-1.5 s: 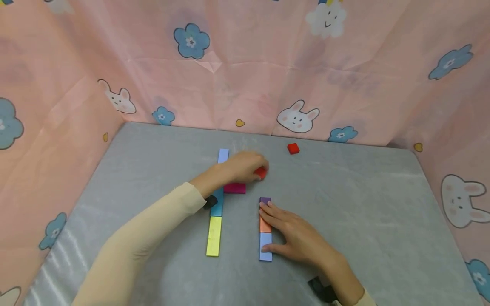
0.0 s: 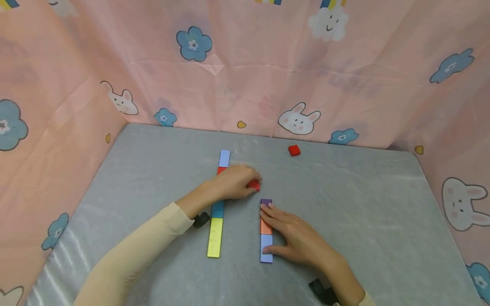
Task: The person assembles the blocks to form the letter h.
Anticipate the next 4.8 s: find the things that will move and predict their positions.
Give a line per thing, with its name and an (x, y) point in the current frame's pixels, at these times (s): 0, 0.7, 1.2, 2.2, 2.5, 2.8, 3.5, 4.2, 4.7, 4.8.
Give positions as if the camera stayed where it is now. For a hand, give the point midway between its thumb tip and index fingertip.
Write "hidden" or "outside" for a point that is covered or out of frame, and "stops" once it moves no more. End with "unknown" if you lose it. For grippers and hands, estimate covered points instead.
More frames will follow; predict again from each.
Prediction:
small red square block: (294, 150) (294, 150) (294, 150) (294, 150) (294, 150) (294, 150) (294, 150) (298, 153) (286, 158) (283, 160)
left hand: (266, 187) (264, 190) (262, 190) (263, 190) (267, 183) (274, 171) (298, 157) (305, 154) (294, 160) (290, 163)

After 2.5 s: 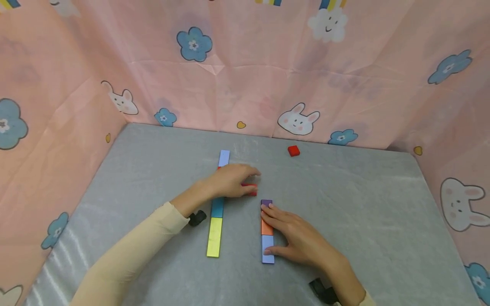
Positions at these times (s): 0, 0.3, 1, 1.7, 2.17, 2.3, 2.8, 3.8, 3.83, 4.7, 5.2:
small red square block: (293, 150) (293, 150) (293, 150) (298, 153) (285, 158) (283, 160) (277, 166) (266, 192) (266, 192) (265, 197) (265, 197)
left hand: (266, 182) (274, 171) (297, 157) (304, 154) (293, 161) (290, 163) (285, 167) (274, 194) (274, 194) stops

